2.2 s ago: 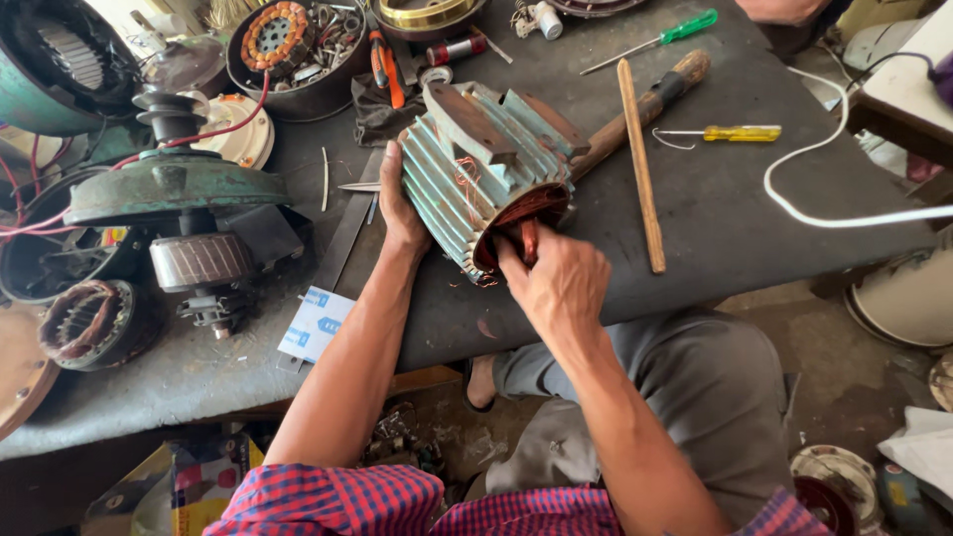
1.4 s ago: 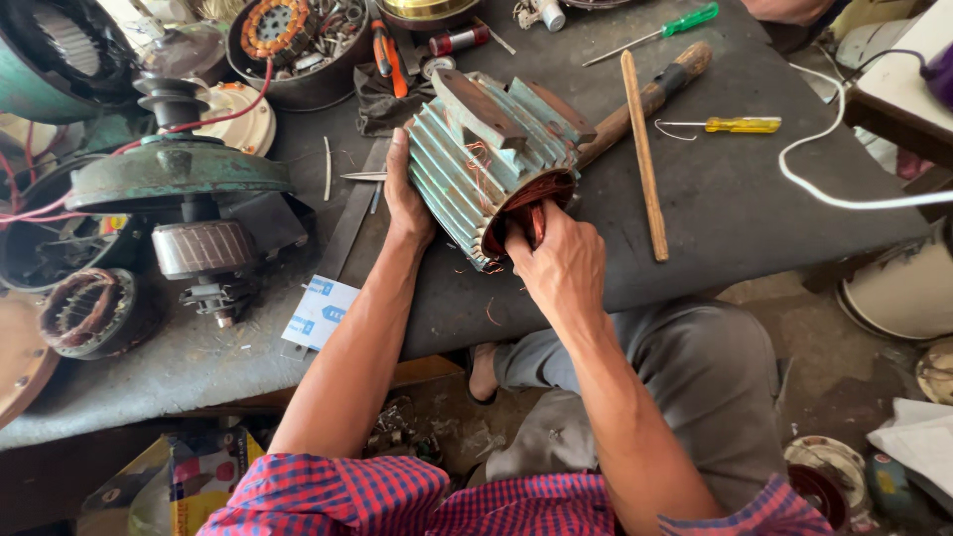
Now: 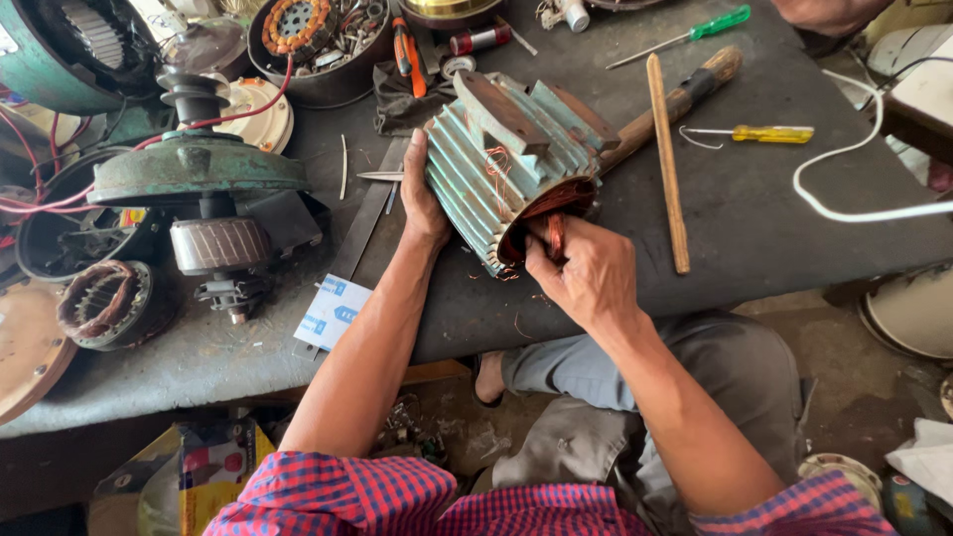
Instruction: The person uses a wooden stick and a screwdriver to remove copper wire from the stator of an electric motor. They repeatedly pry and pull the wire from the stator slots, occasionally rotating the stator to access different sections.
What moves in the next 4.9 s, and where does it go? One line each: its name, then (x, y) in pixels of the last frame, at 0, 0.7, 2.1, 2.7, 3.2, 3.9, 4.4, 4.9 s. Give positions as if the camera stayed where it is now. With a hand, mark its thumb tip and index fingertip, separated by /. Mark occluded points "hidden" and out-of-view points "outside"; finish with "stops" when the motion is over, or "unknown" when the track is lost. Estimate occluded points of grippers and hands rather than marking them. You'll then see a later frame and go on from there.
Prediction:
teal finned motor stator: (511, 170) (512, 176) (475, 149) (461, 137) (454, 136) stops
wooden stick: (667, 164) (667, 164) (639, 135) (670, 194) (702, 252) (593, 250) (567, 237) (592, 276)
left hand: (413, 136)/(455, 120) (411, 141)/(449, 119) (385, 117)/(429, 102) (370, 102)/(414, 100) (365, 104)/(411, 93) (363, 103)/(410, 94) (362, 104)/(405, 94) (358, 106)/(405, 101)
right hand: (528, 241)/(532, 230) (527, 251)/(535, 251) (631, 209)/(641, 174) (697, 199)/(693, 183) (756, 252)/(742, 237) (577, 244)/(573, 223) (546, 225)/(544, 206) (586, 272)/(584, 252)

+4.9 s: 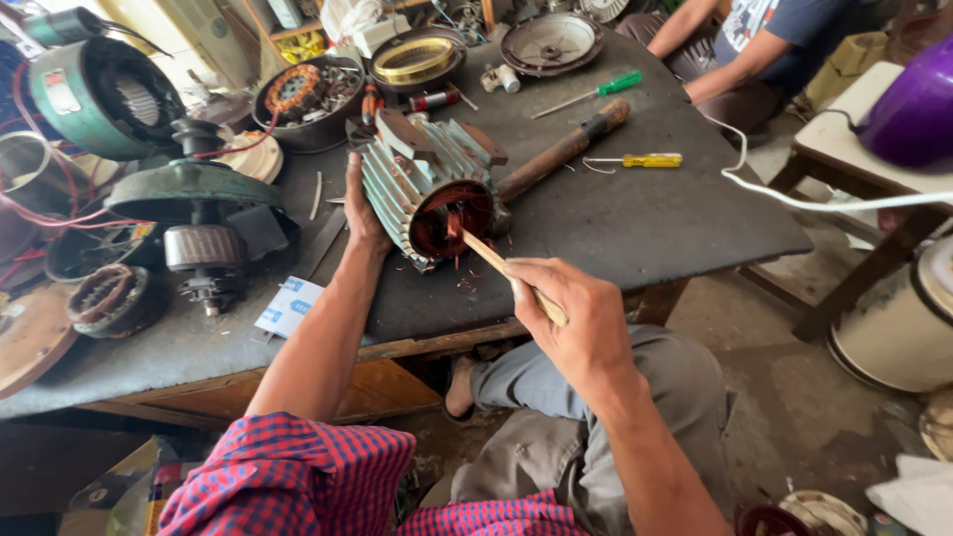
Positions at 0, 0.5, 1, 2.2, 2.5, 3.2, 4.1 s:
wooden stick: (511, 275) (487, 235) (481, 221) (508, 249) (517, 238) (510, 238) (519, 255)
left hand: (349, 158)/(391, 156) (342, 157)/(381, 148) (343, 153)/(376, 144) (350, 160)/(388, 157) stops
right hand: (517, 280)/(514, 262) (482, 232)/(480, 217) (476, 218)/(474, 206) (507, 249)/(500, 230) (524, 238)/(517, 220) (514, 237)/(505, 219) (520, 256)/(511, 236)

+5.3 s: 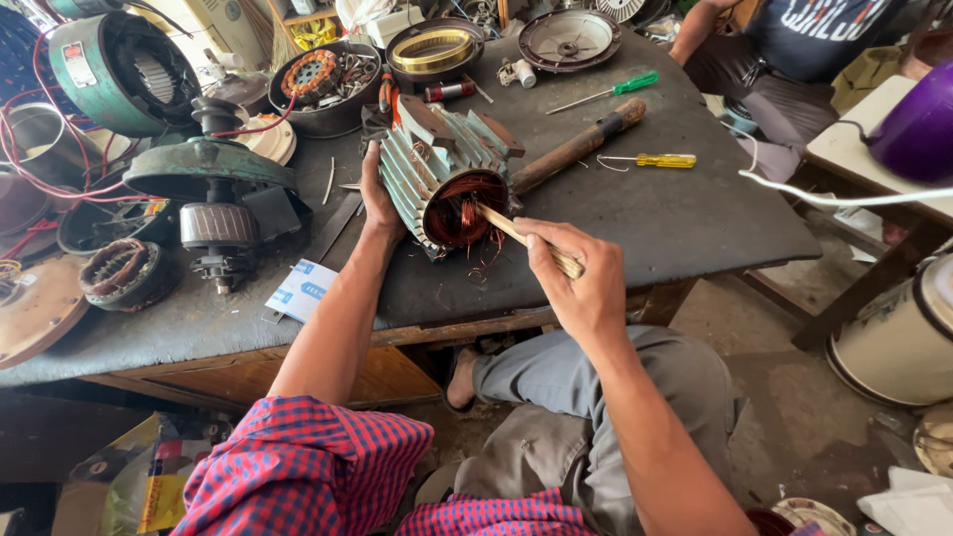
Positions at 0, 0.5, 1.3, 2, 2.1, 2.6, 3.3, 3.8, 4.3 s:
teal finned motor stator: (445, 174) (446, 176) (447, 175) (453, 177) (454, 177) (463, 183) (475, 198) (488, 206) (494, 204)
wooden stick: (529, 241) (544, 254) (532, 241) (541, 263) (551, 266) (676, 247) (596, 185) stops
left hand: (368, 145)/(412, 140) (368, 146)/(413, 147) (370, 145)/(416, 144) (375, 146)/(420, 144) (375, 149)/(421, 141) (382, 151)/(419, 144) (391, 164)/(425, 157) (398, 170)/(436, 162) (407, 169)/(444, 161)
right hand: (533, 239)/(523, 221) (552, 254)/(541, 236) (537, 239)/(528, 222) (552, 273)/(542, 250) (569, 277)/(555, 256) (727, 270)/(717, 254) (483, 263)/(498, 249) (498, 263)/(495, 266) (502, 256)/(527, 257)

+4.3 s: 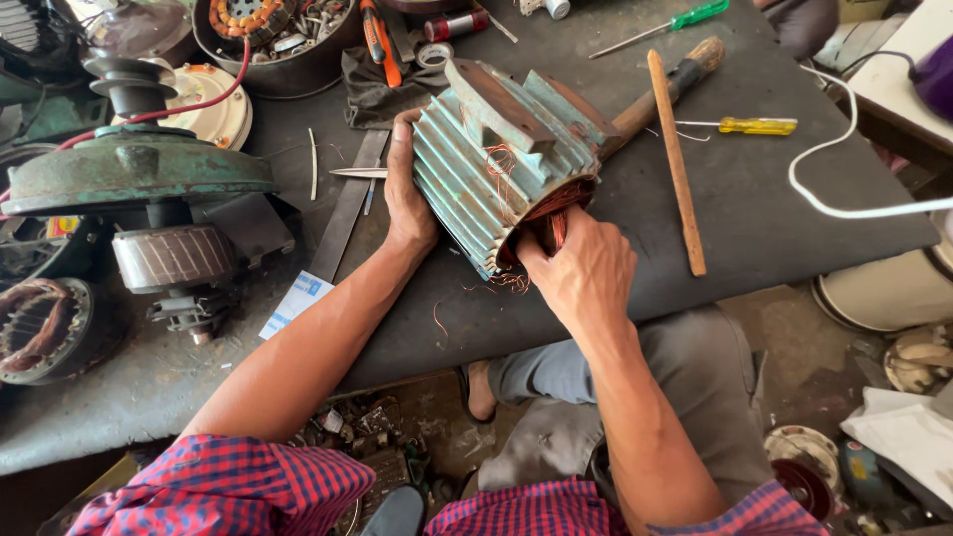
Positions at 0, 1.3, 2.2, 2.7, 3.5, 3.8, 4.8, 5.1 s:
teal finned motor stator: (503, 167) (493, 170) (480, 167) (469, 148) (462, 129) (457, 112) (474, 150) (501, 163)
left hand: (395, 128)/(436, 113) (390, 126)/(433, 96) (380, 130)/(409, 107) (371, 100)/(408, 96) (368, 86)/(420, 78) (365, 82)/(407, 70) (380, 100)/(431, 99) (403, 120)/(463, 109)
right hand: (522, 232)/(548, 230) (516, 243)/(518, 240) (508, 237)/(513, 228) (490, 243)/(503, 234) (519, 112)/(520, 63) (512, 63)/(508, 31) (530, 170)/(554, 118) (565, 166)/(589, 105)

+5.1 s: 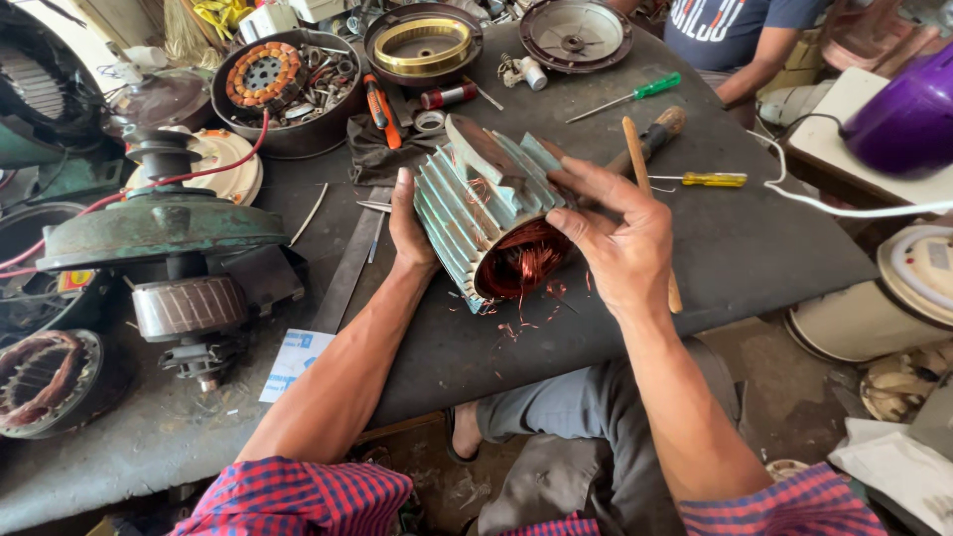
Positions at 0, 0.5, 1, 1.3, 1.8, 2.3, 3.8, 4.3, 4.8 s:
teal finned motor stator: (490, 213) (463, 204) (482, 209) (462, 209) (451, 206) (442, 204) (476, 199) stops
wooden-handled hammer: (633, 155) (633, 155) (633, 155) (633, 155) (633, 155) (572, 167) (532, 213) (434, 115) (434, 115)
left hand: (398, 175)/(453, 164) (374, 172)/(426, 156) (401, 163)/(434, 166) (351, 151)/(370, 125) (370, 159)/(399, 116) (355, 162)/(387, 119) (396, 133)/(419, 102) (404, 128)/(426, 106) (396, 122)/(418, 118)
right hand: (549, 215)/(568, 162) (495, 178)/(495, 148) (549, 220)/(547, 193) (508, 226)/(505, 197) (543, 210)/(548, 174) (535, 247)/(520, 197) (580, 232)/(546, 211) (560, 240)/(567, 184) (540, 167)/(548, 124)

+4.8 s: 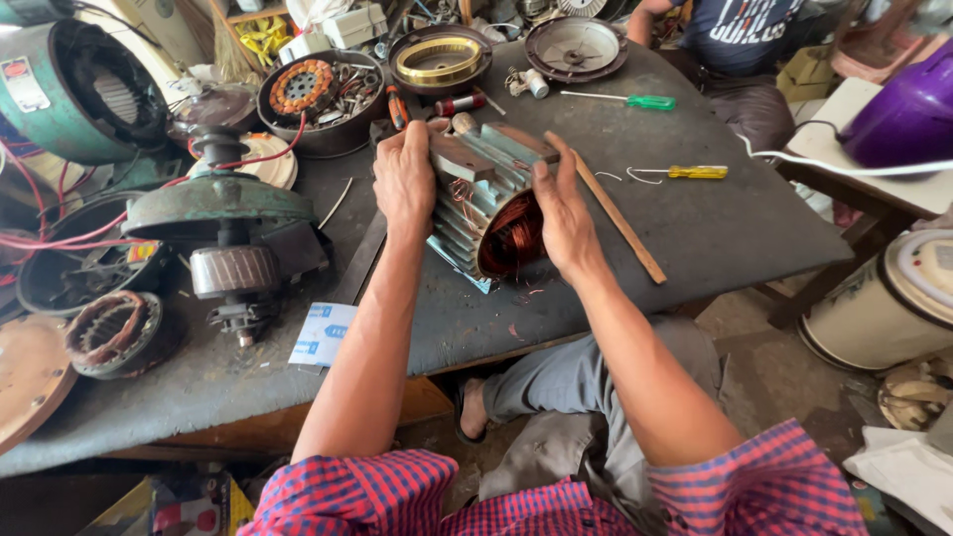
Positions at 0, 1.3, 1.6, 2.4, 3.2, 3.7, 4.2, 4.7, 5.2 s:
teal finned motor stator: (484, 204) (457, 194) (450, 197) (450, 198) (453, 198) (450, 198) stops
yellow-handled screwdriver: (688, 171) (654, 165) (642, 172) (513, 229) (489, 220) (494, 227) hidden hidden hidden
left hand: (415, 130)/(435, 127) (388, 109)/(399, 124) (377, 109)/(386, 129) (374, 108)/(386, 132) (377, 108)/(387, 131) (375, 153)/(399, 155) (364, 183)/(394, 176) stops
right hand: (542, 166)/(552, 130) (658, 180)/(655, 160) (639, 180)/(638, 161) (497, 242)/(496, 216) (492, 233)/(481, 223) (494, 240)/(488, 221) (494, 237)/(489, 227) (491, 232)/(491, 237) (499, 239)/(489, 216)

